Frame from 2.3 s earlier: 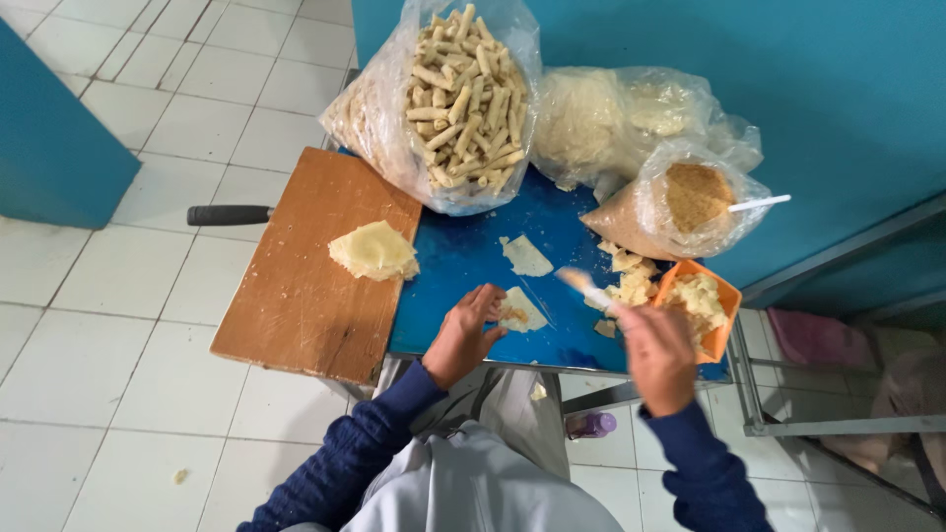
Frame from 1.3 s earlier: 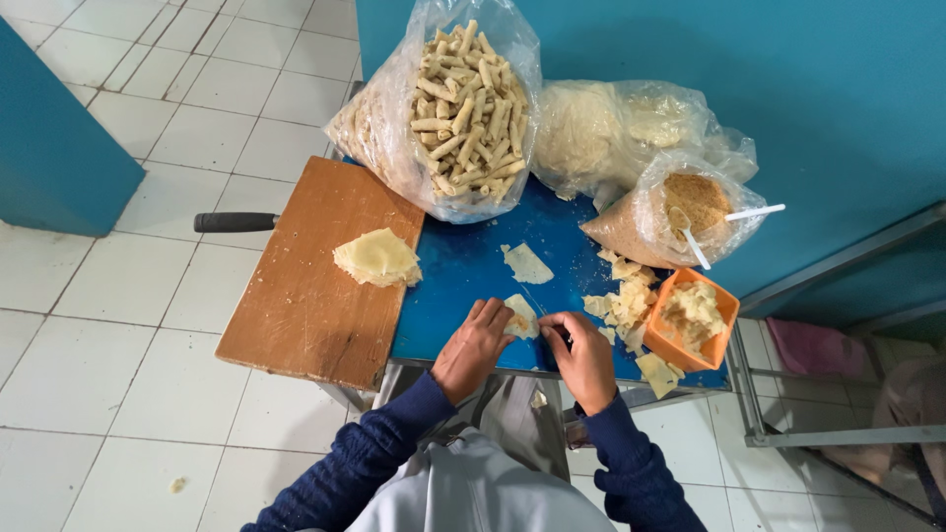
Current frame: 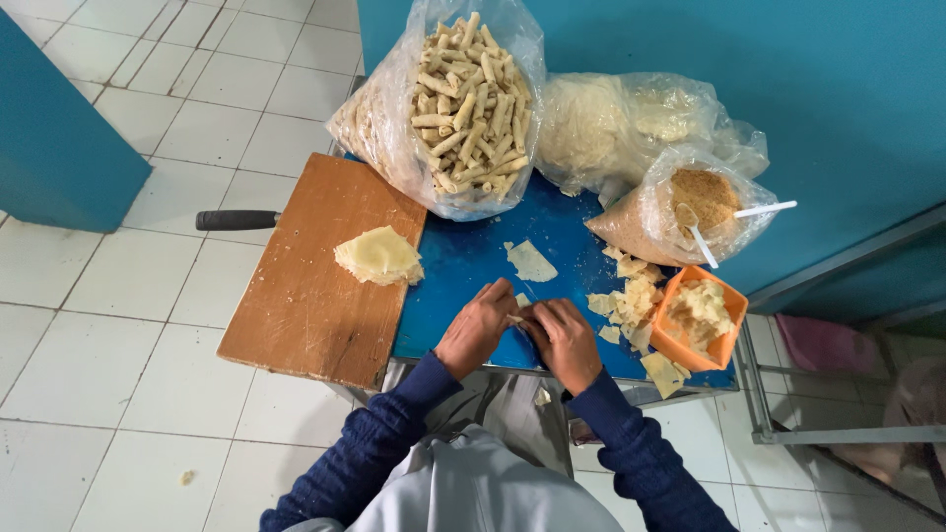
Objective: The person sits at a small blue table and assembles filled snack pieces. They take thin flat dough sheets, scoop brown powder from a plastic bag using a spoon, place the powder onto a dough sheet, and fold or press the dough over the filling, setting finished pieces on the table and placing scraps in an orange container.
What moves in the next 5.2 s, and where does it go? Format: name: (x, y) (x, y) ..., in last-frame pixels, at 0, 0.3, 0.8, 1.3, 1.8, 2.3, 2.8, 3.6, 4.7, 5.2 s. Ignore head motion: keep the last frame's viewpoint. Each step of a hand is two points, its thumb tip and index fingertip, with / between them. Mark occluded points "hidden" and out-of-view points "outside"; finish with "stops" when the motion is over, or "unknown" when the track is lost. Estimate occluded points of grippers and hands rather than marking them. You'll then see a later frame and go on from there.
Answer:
thin dough sheet with brown filling: (520, 310) (518, 310) (517, 307) (522, 295) (518, 289) hidden hidden hidden hidden hidden
thin torn dough sheet: (529, 262) (529, 262) (529, 262) (529, 262) (529, 262) (533, 262) (549, 276) (529, 322) (519, 316) (519, 316)
small dough scrap: hidden hidden hidden hidden hidden hidden (681, 314) (649, 291) (626, 278) (714, 253)
left hand: (512, 323)/(512, 312) (514, 315)/(513, 309) (514, 313)/(515, 301) (511, 297)/(518, 290) (495, 278)/(500, 270) (524, 256)/(511, 245) (544, 265)/(540, 258) (519, 311)/(517, 291) (621, 296)/(615, 299) (624, 310)/(618, 305)
right hand: (527, 321)/(526, 312) (527, 312)/(527, 309) (527, 308)/(527, 302) (545, 309)/(531, 289) (536, 298)/(528, 286) (616, 152)/(602, 140) (678, 322)/(670, 313) (663, 280)/(667, 276) (619, 277)/(646, 264) (714, 255)/(723, 244)

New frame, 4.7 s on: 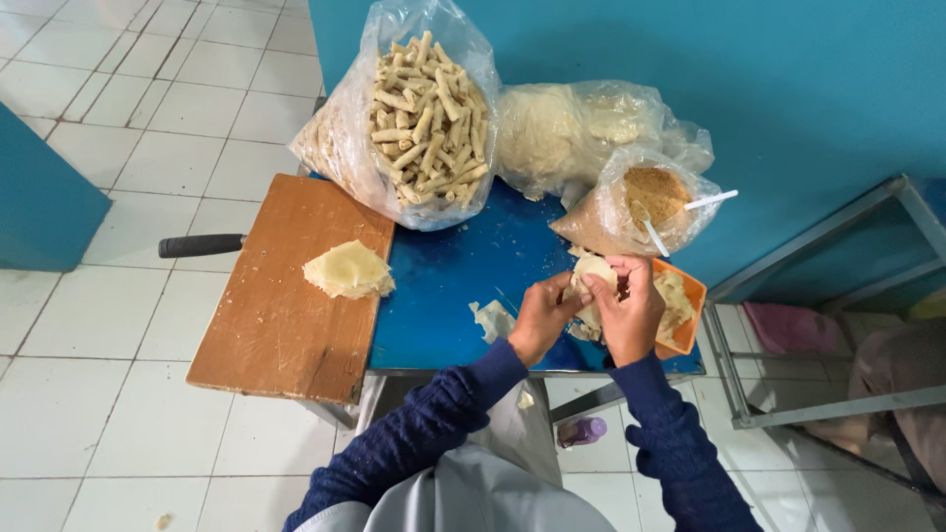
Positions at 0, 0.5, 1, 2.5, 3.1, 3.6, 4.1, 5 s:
small dough scrap: (594, 276) (674, 245) (624, 288) (507, 326) (510, 323) hidden hidden hidden
left hand: (591, 294)/(586, 297) (595, 308)/(589, 303) (584, 326)/(606, 293) (514, 381)/(498, 322) (515, 378)/(500, 322) (515, 379)/(507, 324) (516, 378)/(510, 326) (514, 371)/(507, 321)
right hand: (587, 275)/(612, 261) (674, 248)/(681, 237) (635, 282)/(621, 273) (518, 327)/(519, 313) (520, 327)/(522, 317) (591, 285)/(578, 270) (656, 247)/(667, 229) (679, 235)/(679, 227)

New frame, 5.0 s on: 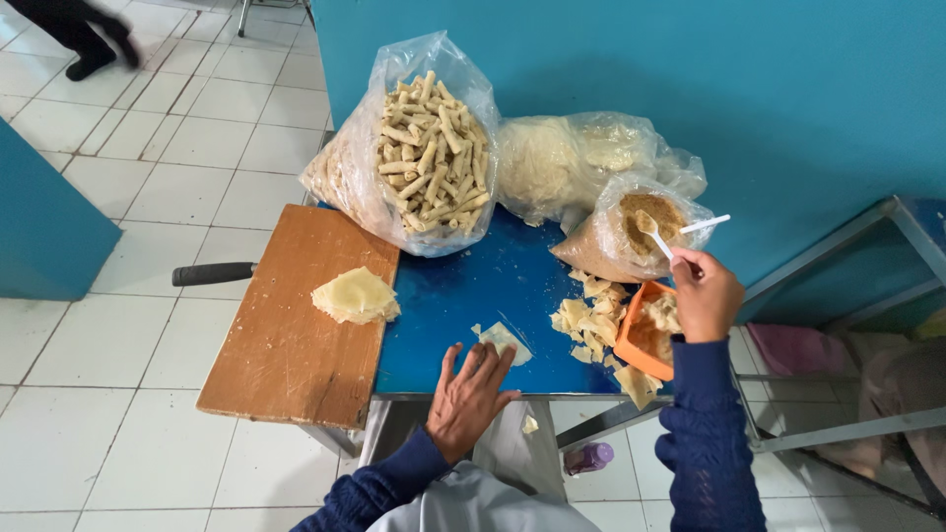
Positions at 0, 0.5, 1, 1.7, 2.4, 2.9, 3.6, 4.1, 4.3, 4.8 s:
white plastic spoon: (659, 241) (553, 333) (528, 353) (663, 237) (645, 249) stops
left hand: (518, 394)/(510, 344) (479, 357)/(471, 340) (482, 358)/(472, 344) (483, 353)/(479, 342) (482, 351)/(483, 342) (502, 358)/(496, 339) (496, 346)/(497, 346) (498, 351)/(495, 344) (496, 344)/(496, 338) (490, 335)/(493, 334)
right hand: (677, 257)/(677, 249) (585, 355)/(576, 338) (565, 370)/(553, 353) (671, 243)/(671, 233) (534, 352)/(539, 352) (528, 366)/(520, 344) (518, 339)/(515, 335) (511, 349)/(512, 344) stops

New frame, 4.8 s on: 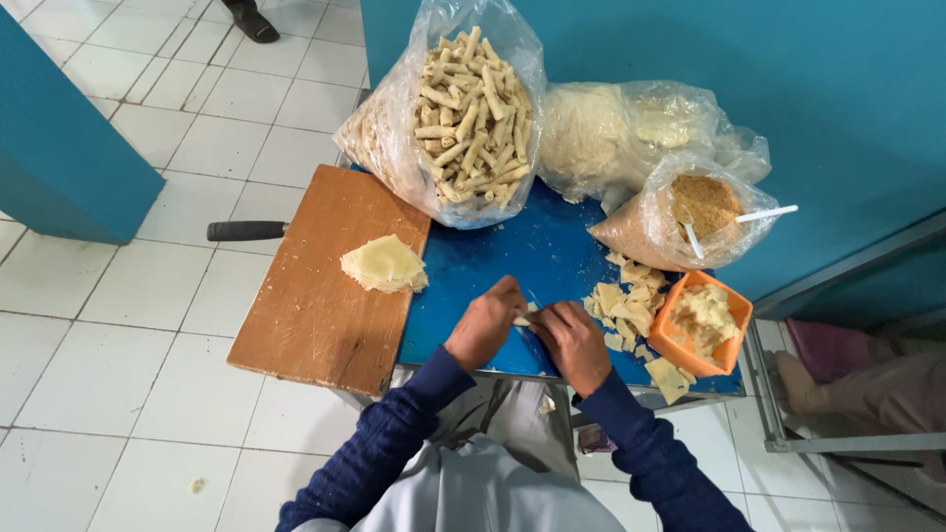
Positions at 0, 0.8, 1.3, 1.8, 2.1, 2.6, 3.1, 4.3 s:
thin torn dough sheet: (525, 316) (525, 313) (529, 308) (526, 299) (536, 293) (547, 201) hidden hidden
left hand: (516, 313)/(519, 311) (479, 308)/(485, 295) (520, 314)/(525, 303) (503, 303)/(514, 272) (506, 328)/(481, 285) (536, 340)/(510, 280) (512, 273)/(530, 257) (607, 398)/(586, 286)
right hand: (533, 324)/(535, 317) (537, 320)/(535, 314) (551, 325)/(543, 311) (547, 317)/(540, 299) (545, 293)/(543, 284) (566, 223)/(549, 208) (559, 275)/(554, 244) (729, 333)/(744, 323)

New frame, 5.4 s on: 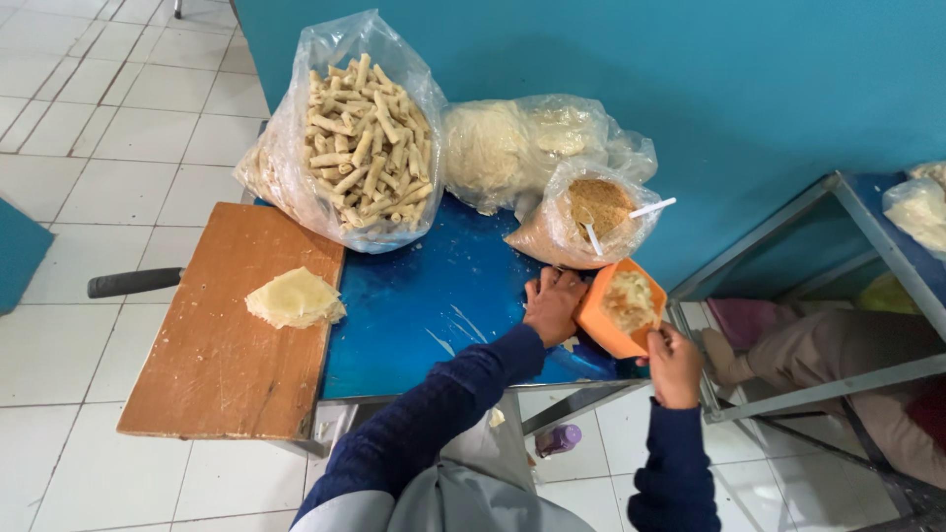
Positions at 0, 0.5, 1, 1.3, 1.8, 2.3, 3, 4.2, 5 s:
stack of thin dough sheets: (296, 300) (296, 300) (296, 300) (296, 300) (296, 300) (296, 300) (296, 300) (296, 300) (318, 299)
pile of dough scraps: (571, 310) (562, 301) (551, 294) stops
left hand: (585, 321)/(597, 271) (572, 325)/(568, 286) (557, 306)/(534, 256) (582, 363)/(551, 302) (495, 293)/(494, 305) (518, 349)/(501, 303) (485, 322)/(508, 324) (463, 339)/(462, 334) (325, 312)/(296, 290)
right hand: (651, 319)/(643, 309) (634, 324)/(640, 313) (618, 328)/(626, 327) (625, 333)/(620, 321) (475, 356)/(490, 304) (564, 383)/(581, 354) (453, 218)/(456, 185) (466, 163)/(448, 131) (380, 301)/(374, 283)

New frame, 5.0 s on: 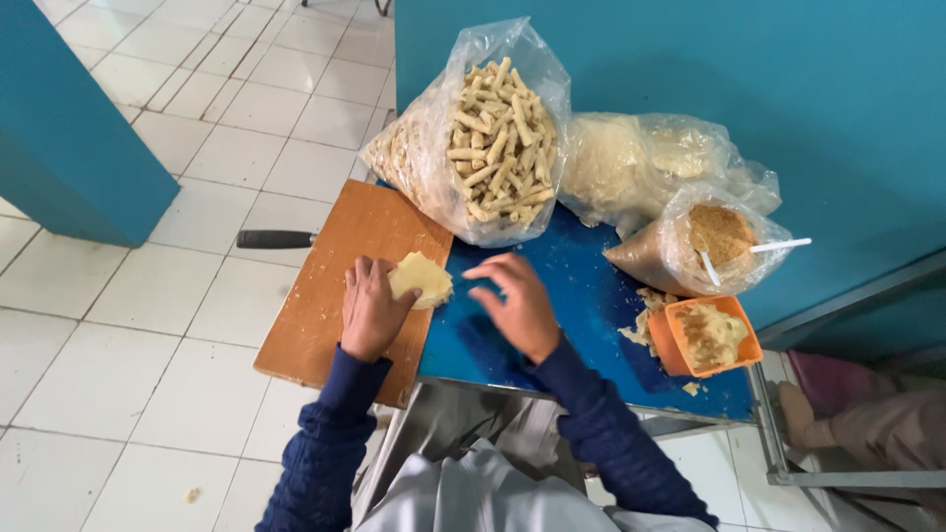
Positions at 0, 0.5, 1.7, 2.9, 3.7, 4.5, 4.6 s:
stack of thin dough sheets: (417, 281) (485, 294) (519, 323) (515, 338) (508, 331) (521, 336) (521, 340)
thin square dough sheet: hidden hidden (552, 317) (554, 297) stops
thin square dough sheet: hidden hidden hidden (550, 322) (549, 303) stops
left hand: (415, 294)/(392, 269) (498, 301)/(482, 285) (514, 322)/(510, 310) (512, 324)/(506, 329) (492, 320)/(500, 323) (504, 318)/(510, 328) (503, 319)/(508, 329)
right hand: (472, 292)/(470, 275) (514, 301)/(512, 291) (569, 314)/(559, 311) (561, 322)/(553, 318) (556, 324)/(551, 311) (534, 345)/(537, 334) (548, 337)/(547, 332)

